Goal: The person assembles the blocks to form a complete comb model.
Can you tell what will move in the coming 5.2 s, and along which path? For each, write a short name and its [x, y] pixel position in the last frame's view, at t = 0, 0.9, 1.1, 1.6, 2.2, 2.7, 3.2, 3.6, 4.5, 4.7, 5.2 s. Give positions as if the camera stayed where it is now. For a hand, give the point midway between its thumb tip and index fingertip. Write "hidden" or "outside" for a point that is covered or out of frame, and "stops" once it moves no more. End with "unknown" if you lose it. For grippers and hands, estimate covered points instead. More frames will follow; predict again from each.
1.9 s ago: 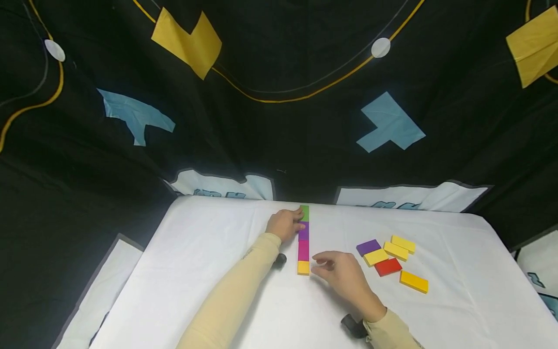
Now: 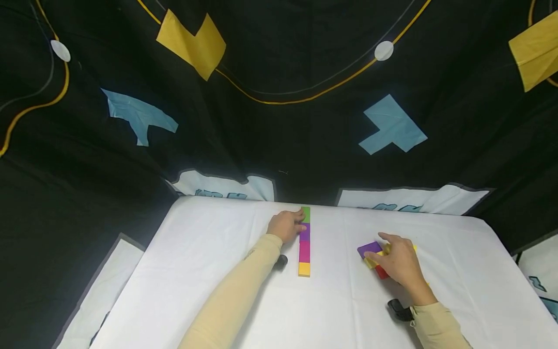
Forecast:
purple rectangular block: [370, 249] [370, 249] [368, 249] [366, 249] [360, 248] [354, 251] [344, 256] [335, 259] [317, 277] [314, 280] [309, 286]
right hand: [365, 243] [363, 249] [362, 250] [359, 249] [354, 247] [346, 250] [337, 254] [327, 260] [311, 276] [309, 278] [303, 284]

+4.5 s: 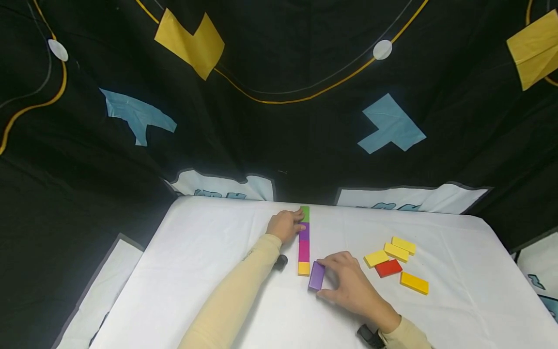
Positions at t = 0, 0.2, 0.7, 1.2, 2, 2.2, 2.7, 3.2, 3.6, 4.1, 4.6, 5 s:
purple rectangular block: [316, 276] [314, 279] [309, 285] [306, 291] [306, 293] [306, 293] [304, 292] stops
right hand: [310, 276] [308, 278] [303, 283] [300, 289] [299, 292] [300, 292] [299, 293] [298, 290] [297, 289] [307, 280] [329, 261] [345, 252]

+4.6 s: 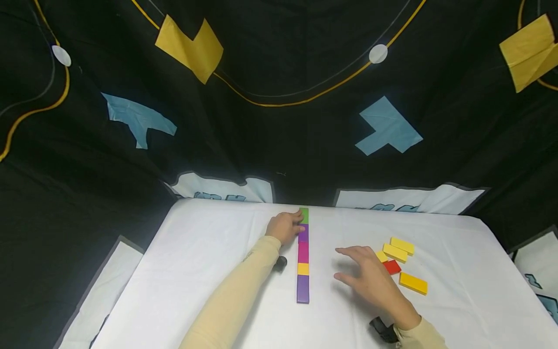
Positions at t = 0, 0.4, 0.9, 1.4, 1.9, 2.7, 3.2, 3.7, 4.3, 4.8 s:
light yellow rectangular block: [380, 256] [380, 256] [380, 256] [380, 256] [374, 258] [367, 256] [367, 256] [365, 256] [361, 256] [351, 261]
right hand: [328, 262] [344, 253] [359, 249] [367, 252] [368, 258] [362, 257] [358, 256] [358, 255] [353, 253] [343, 258]

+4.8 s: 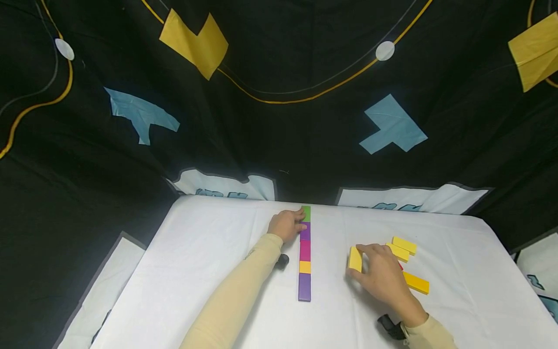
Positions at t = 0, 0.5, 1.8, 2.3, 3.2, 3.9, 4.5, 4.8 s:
light yellow rectangular block: [355, 260] [344, 268] [314, 302] [308, 312] [306, 317] stops
right hand: [345, 257] [333, 267] [303, 301] [296, 311] [295, 316] [298, 317] [297, 317] [300, 309]

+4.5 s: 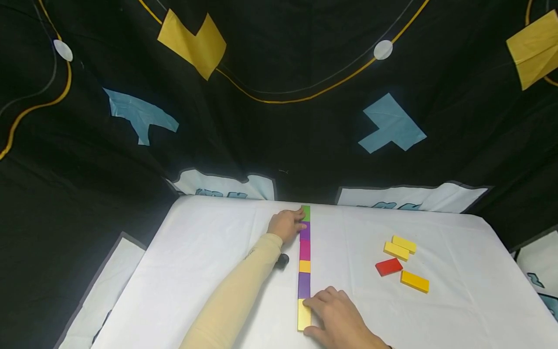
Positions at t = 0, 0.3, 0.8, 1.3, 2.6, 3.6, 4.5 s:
right hand: [297, 316] [299, 308] [325, 274] [353, 250] [394, 236] stops

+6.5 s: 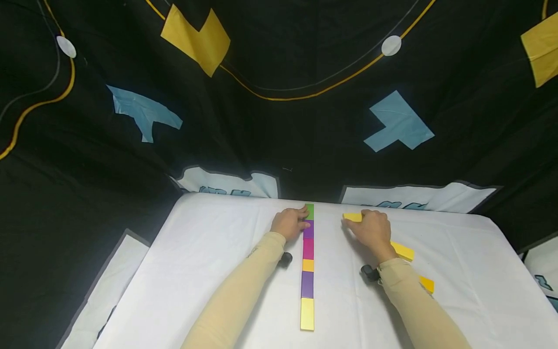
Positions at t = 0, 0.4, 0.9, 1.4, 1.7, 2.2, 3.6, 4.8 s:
light yellow rectangular block: [354, 217] [343, 215] [334, 211] [328, 211] stops
right hand: [346, 217] [336, 214] [326, 215] [321, 215] [319, 213] [322, 209] [340, 202] [394, 232]

